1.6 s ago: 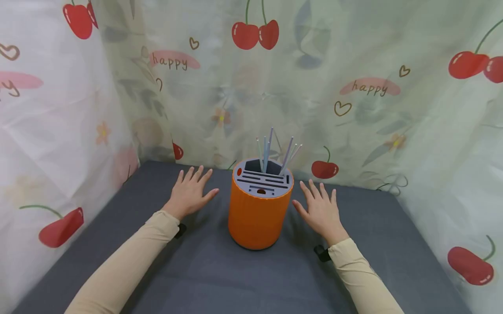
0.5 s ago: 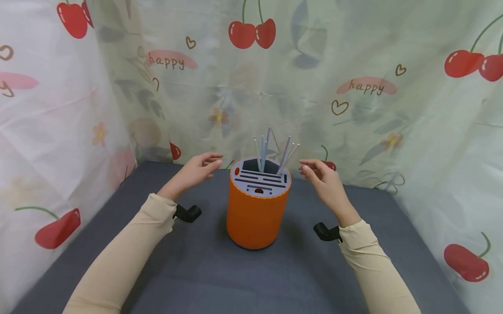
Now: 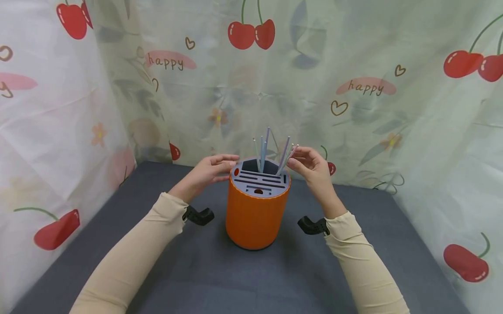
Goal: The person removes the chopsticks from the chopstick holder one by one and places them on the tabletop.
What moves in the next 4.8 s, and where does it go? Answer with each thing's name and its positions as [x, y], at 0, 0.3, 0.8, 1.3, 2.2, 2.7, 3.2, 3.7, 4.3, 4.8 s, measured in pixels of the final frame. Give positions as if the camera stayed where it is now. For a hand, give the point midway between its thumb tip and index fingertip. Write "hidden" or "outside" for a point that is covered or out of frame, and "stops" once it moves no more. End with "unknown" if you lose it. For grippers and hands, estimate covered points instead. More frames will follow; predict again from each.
pink chopstick: [288, 158] [287, 158] [287, 157] [296, 146] [303, 210] [292, 230] [289, 234] stops
right hand: [290, 157] [286, 160] [285, 162] [308, 129] [304, 179] [289, 201] [286, 206] [286, 206] [289, 198] [305, 149]

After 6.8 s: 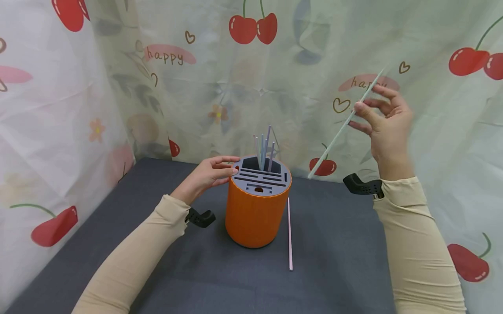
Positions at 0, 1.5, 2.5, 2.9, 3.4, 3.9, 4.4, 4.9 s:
pale green chopstick: [346, 123] [305, 234] stops
purple chopstick: [271, 158] [271, 158] [271, 158] [271, 158] [271, 158] [270, 157] [281, 147] [349, 115]
right hand: [357, 100] [299, 208] [301, 201] [303, 150] [273, 155] [269, 161] [284, 141] [359, 95]

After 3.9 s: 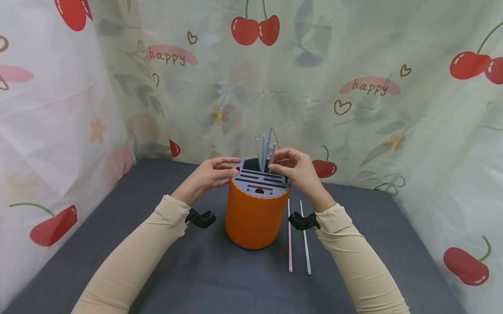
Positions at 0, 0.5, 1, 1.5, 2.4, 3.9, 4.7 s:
purple chopstick: [273, 159] [285, 148] [353, 117] [327, 191] [322, 236] stops
right hand: [270, 162] [285, 142] [362, 98] [325, 166] [313, 211] [312, 158] [269, 136]

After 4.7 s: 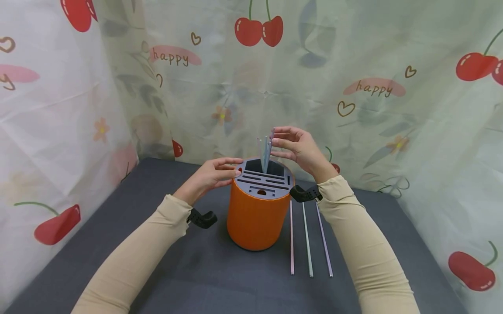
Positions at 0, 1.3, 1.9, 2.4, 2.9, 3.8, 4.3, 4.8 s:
purple chopstick: [270, 147] [332, 121] [338, 201] [334, 235] [333, 241] [332, 242] stops
right hand: [272, 137] [345, 99] [336, 169] [327, 204] [323, 211] [322, 207] [306, 148] [273, 152]

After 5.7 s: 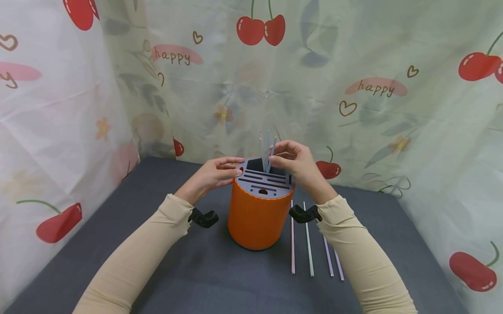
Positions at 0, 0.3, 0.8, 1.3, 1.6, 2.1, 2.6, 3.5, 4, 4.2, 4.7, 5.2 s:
light blue chopstick: [271, 155] [295, 138] [365, 139] [351, 213] [347, 238] [344, 245] stops
right hand: [271, 155] [303, 122] [378, 110] [343, 180] [337, 205] [331, 213] [330, 215] [332, 176] [307, 123] [290, 119] [269, 132] [267, 141]

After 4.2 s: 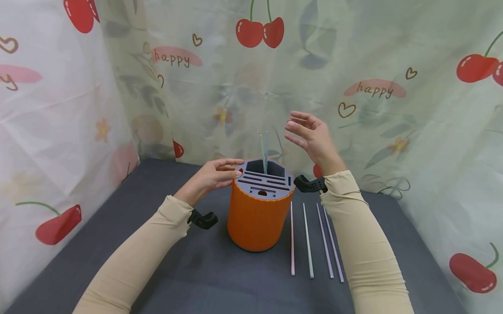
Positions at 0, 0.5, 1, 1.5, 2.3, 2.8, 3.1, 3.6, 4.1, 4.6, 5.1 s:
light blue chopstick: [266, 152] [266, 152] [266, 153] [290, 132] [357, 200] [355, 244] [352, 250] [350, 252] [350, 252] [350, 252] hidden
right hand: [289, 120] [268, 134] [266, 142] [305, 100] [354, 161] [340, 207] [337, 214] [334, 216] [334, 216] [335, 170] [297, 122]

